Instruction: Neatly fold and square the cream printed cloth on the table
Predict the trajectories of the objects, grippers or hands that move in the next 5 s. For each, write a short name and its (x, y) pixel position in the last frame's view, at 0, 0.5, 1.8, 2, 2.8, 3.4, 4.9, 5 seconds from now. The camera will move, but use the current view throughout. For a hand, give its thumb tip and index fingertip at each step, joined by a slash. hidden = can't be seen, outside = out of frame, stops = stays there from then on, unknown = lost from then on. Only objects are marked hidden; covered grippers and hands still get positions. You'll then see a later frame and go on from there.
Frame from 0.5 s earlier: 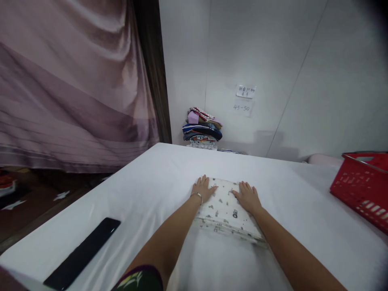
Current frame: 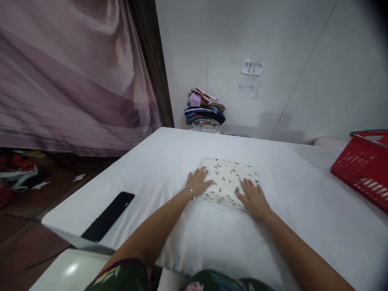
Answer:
left hand: (213, 183)/(209, 173) (217, 197)/(219, 195) (217, 195)/(219, 197) (218, 195)/(218, 197) (215, 197)/(218, 195) (209, 198)/(212, 193) (242, 197)/(241, 193) (242, 197)/(239, 194)
right hand: (238, 195)/(241, 184) (239, 203)/(234, 201) (243, 198)/(241, 202) (242, 198)/(241, 202) (241, 201)/(236, 200) (253, 208)/(246, 202) (262, 210)/(254, 210) (263, 208)/(255, 208)

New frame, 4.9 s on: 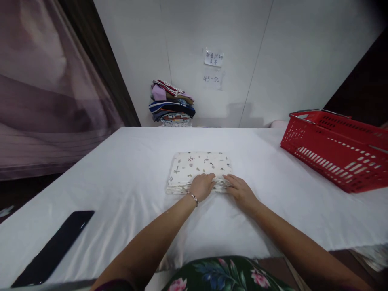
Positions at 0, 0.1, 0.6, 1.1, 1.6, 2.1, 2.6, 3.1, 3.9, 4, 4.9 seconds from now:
left hand: (215, 182)/(214, 179) (214, 182)/(212, 180) (212, 185)/(214, 185) (216, 186)/(215, 188) (214, 187)/(215, 188) (216, 188)/(216, 189) (214, 186)/(214, 188) (213, 183)/(214, 184) (213, 187)/(219, 188) (216, 188)/(220, 187) (221, 190)/(222, 191)
right hand: (231, 189)/(226, 191) (232, 187)/(226, 189) (229, 186)/(226, 188) (229, 189)/(226, 190) (228, 189)/(226, 186) (232, 188)/(227, 185) (233, 188)/(229, 183) (232, 187)/(227, 181) (233, 186)/(230, 185) (233, 186)/(230, 186) (233, 191)/(227, 187)

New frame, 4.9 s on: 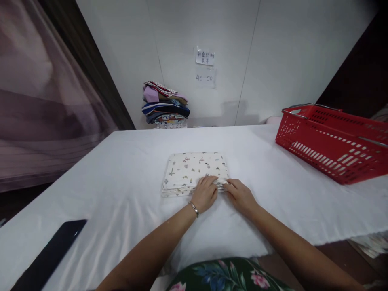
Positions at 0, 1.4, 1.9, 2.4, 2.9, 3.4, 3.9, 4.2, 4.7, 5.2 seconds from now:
cream printed cloth: (195, 171) (196, 172) (197, 173) (197, 173) (197, 173) (199, 175) (200, 175) (203, 177) (216, 187) (213, 187)
left hand: (216, 190)/(218, 191) (201, 191)/(203, 191) (187, 192)/(191, 188) (184, 192)/(188, 188) (179, 194)/(180, 183) (167, 177)/(163, 174) (173, 176)/(169, 177) (176, 180)/(170, 177) (190, 209)/(182, 197) (188, 214)/(181, 196)
right hand: (228, 191)/(223, 187) (228, 191)/(225, 189) (230, 192)/(225, 190) (225, 193)/(217, 189) (206, 200)/(202, 184) (221, 165)/(225, 161) (220, 174)/(229, 166) (224, 174)/(232, 166) (238, 179)/(244, 167) (198, 197)/(195, 183)

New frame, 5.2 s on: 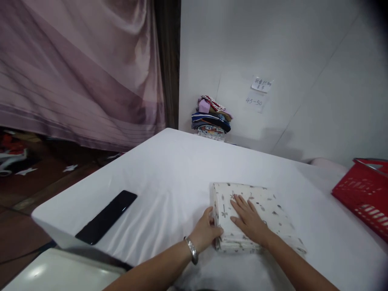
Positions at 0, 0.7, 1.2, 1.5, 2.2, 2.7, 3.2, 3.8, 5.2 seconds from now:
cream printed cloth: (252, 216) (228, 211) (208, 193) (210, 194) (210, 192) (210, 191) (211, 194) (205, 194) (211, 194)
left hand: (221, 232)/(214, 208) (197, 186)/(196, 173) (187, 160)/(182, 156) (195, 190)/(195, 183) (198, 227)/(201, 216) (198, 227)/(201, 217) (200, 235)/(205, 220) (193, 214)/(197, 208) (183, 169)/(184, 176)
right hand: (233, 219)/(230, 201) (255, 201)/(252, 194) (243, 200)/(238, 198) (239, 202)/(238, 196) (240, 210)/(241, 193) (243, 212)/(240, 206) (245, 214)/(239, 197) (214, 204)/(214, 188) (186, 190)/(185, 180)

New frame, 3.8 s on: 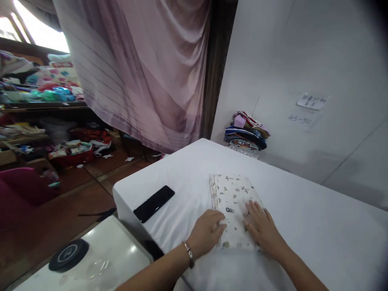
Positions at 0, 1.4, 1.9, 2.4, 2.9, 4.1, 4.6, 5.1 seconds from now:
cream printed cloth: (236, 208) (242, 210) (241, 211) (240, 210) (242, 210) (248, 219) (259, 247) (256, 244)
left hand: (224, 225)/(227, 219) (215, 178)/(215, 184) (214, 179)/(213, 181) (214, 177)/(213, 183) (216, 176)/(214, 181) (227, 201)/(223, 199) (240, 210)/(230, 202) (238, 207)/(229, 197)
right hand: (245, 222)/(245, 205) (216, 198)/(216, 189) (217, 199)/(215, 189) (213, 191)/(214, 182) (211, 205)/(213, 191) (276, 234)/(271, 234) (310, 261)/(308, 257) (282, 211)/(281, 213)

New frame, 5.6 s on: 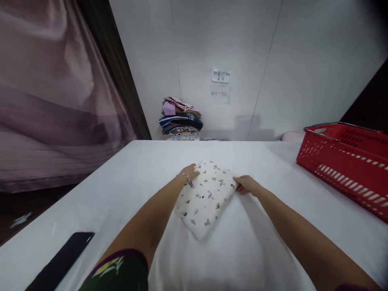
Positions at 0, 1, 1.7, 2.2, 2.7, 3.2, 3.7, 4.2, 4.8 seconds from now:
cream printed cloth: (206, 195) (210, 197) (210, 195) (206, 197) (207, 196) (212, 212) stops
left hand: (200, 173)/(196, 165) (202, 249)/(204, 230) (174, 193)/(174, 199) (173, 190)/(176, 195) (175, 189)/(174, 194) (182, 245)/(180, 233) (190, 211)/(190, 212) (186, 211)/(187, 217) (190, 204)/(191, 208)
right hand: (233, 178)/(235, 182) (236, 177)/(239, 176) (180, 198)/(180, 191) (177, 204)/(177, 190) (207, 237)/(193, 222) (241, 269)/(221, 252) (191, 204)/(195, 208) (194, 204)/(197, 210) (193, 207)/(191, 211)

